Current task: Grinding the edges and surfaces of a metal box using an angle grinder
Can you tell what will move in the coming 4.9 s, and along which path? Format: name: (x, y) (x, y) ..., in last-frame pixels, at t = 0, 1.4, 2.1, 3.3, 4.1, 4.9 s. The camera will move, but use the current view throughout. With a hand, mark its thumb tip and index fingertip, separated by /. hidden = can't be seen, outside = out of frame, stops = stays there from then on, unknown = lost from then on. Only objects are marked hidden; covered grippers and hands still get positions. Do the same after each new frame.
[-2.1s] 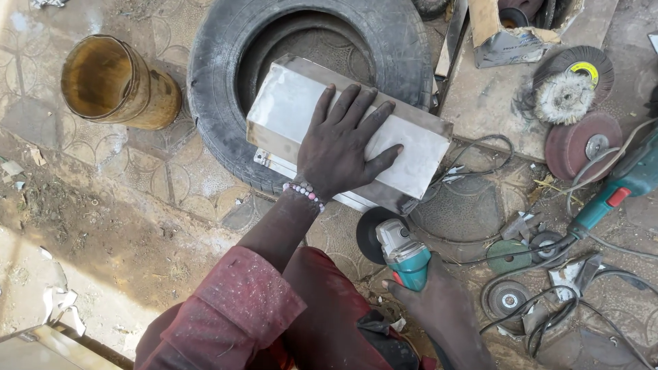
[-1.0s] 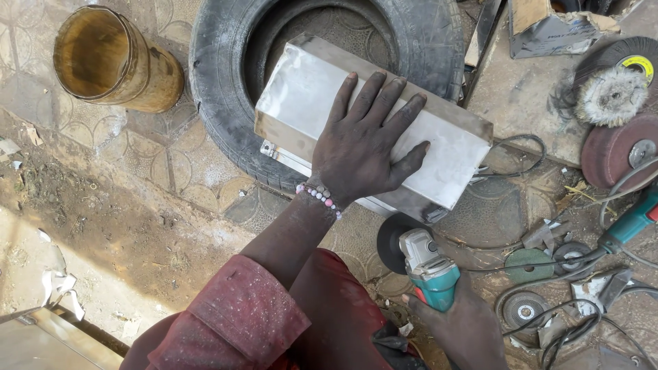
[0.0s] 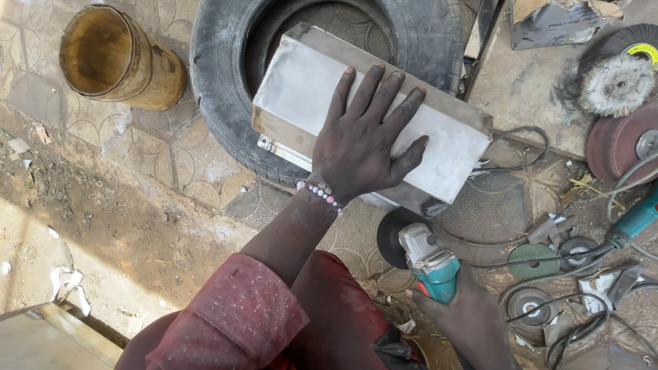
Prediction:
stainless steel box: (370, 121) (369, 127) (364, 134) (370, 98) (374, 101) (370, 95)
teal angle grinder: (442, 285) (476, 315) (535, 281) (550, 184) (522, 272) (499, 222)
left hand: (428, 138)/(423, 90) (421, 127)/(414, 82) (411, 218)/(448, 124) (459, 141)/(442, 30) (395, 153)/(421, 54) (400, 150)/(426, 52)
right hand: (412, 293)/(453, 273) (445, 321)/(476, 293) (512, 265)/(524, 254) (517, 170)/(546, 155) (482, 272)/(524, 257) (464, 226)/(502, 200)

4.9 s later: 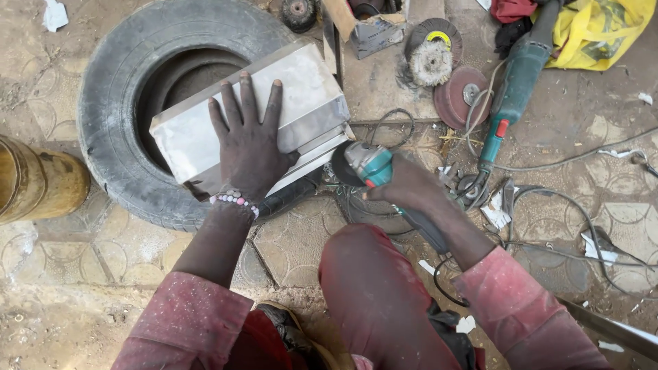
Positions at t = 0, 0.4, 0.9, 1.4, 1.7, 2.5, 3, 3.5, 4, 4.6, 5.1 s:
teal angle grinder: (389, 183) (400, 166) (395, 160) (401, 167) (406, 176) (392, 180) (395, 176) (388, 179) (402, 176) (390, 177) (397, 170)
left hand: (295, 158)/(277, 82) (303, 156)/(280, 75) (313, 146)/(281, 67) (315, 150)/(283, 63) (314, 151)/(282, 60) stops
right hand: (364, 195)/(386, 166) (378, 180)/(405, 152) (385, 171)/(401, 148) (384, 182)/(411, 154) (385, 192)/(408, 160) (371, 198)/(383, 168) (374, 194)/(395, 163) (371, 198)/(389, 167) (381, 197)/(400, 162) (371, 198)/(390, 166) (379, 188)/(401, 158)

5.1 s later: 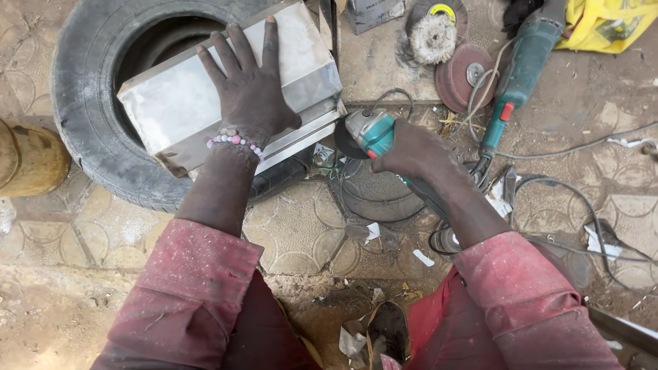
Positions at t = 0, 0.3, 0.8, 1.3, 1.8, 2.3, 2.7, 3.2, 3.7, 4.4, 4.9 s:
stainless steel box: (232, 95) (240, 100) (249, 98) stops
left hand: (302, 124)/(269, 20) (300, 115)/(272, 21) (291, 108)/(275, 20) (295, 110)/(276, 18) (296, 108)/(278, 18) (296, 105)/(278, 17) (292, 99)/(276, 17) (290, 90)/(277, 16) (293, 96)/(278, 16) stops
right hand: (371, 170)/(396, 139) (376, 156)/(406, 123) (368, 152)/(403, 129) (369, 153)/(402, 126) (371, 157)/(405, 127) (372, 151)/(404, 125) (373, 165)/(403, 135) (375, 154)/(409, 127) (370, 154)/(403, 125) stops

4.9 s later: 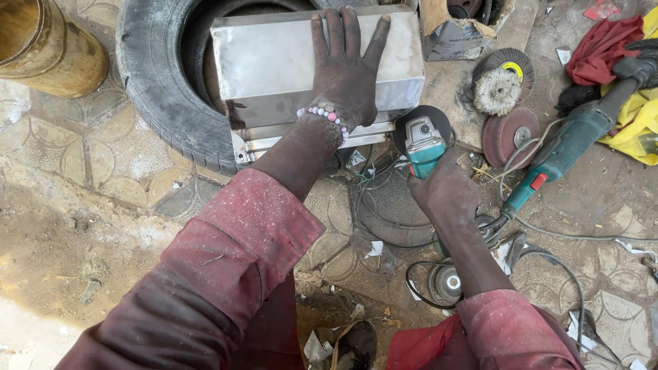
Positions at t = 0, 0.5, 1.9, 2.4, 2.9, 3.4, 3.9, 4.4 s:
teal angle grinder: (431, 172) (432, 172) (477, 162) (401, 213) (397, 204) (396, 203) (379, 208) (392, 202)
left hand: (363, 99)/(385, 18) (365, 101)/(385, 18) (390, 110)/(385, 11) (384, 110)/(381, 15) stops
right hand: (410, 177)/(448, 160) (409, 175)/(448, 162) (448, 145)/(461, 134) (403, 200)/(393, 198) (400, 195)/(393, 192) (398, 196)/(390, 192) (380, 198)/(375, 196) (392, 193)/(387, 190)

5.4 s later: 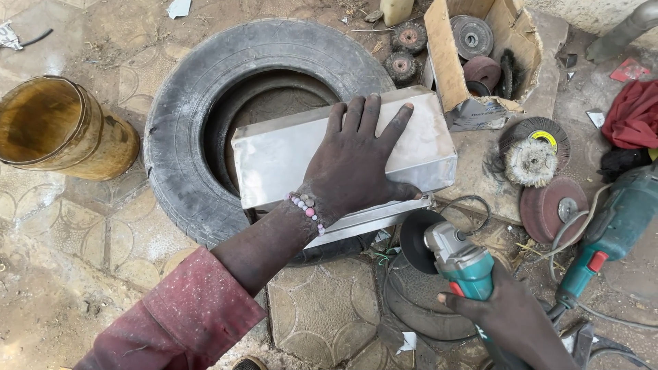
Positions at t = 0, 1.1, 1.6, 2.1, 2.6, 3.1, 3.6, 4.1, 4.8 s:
teal angle grinder: (475, 288) (474, 278) (473, 277) (469, 286) (463, 296) (414, 298) (398, 293) (415, 294) (463, 283)
right hand: (444, 299)/(467, 273) (452, 294)/(474, 265) (450, 292)/(476, 263) (442, 301)/(464, 269) (452, 285)/(451, 279) (414, 288)/(407, 287) (394, 281)/(399, 272) (409, 280)/(410, 272) (460, 274)/(449, 269)

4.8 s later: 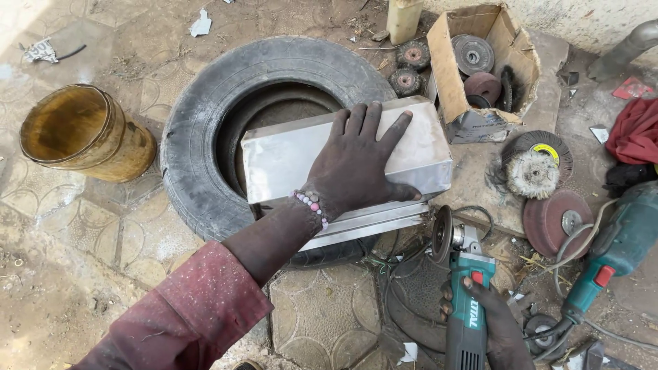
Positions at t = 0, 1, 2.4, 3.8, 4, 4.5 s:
teal angle grinder: (467, 290) (449, 299) (461, 300) (482, 254) (475, 253) (484, 254)
right hand: (464, 280)/(453, 275) (448, 288)/(437, 283) (457, 290)/(451, 284) (452, 260)/(501, 253) (448, 258)/(496, 249) (452, 258)/(503, 252)

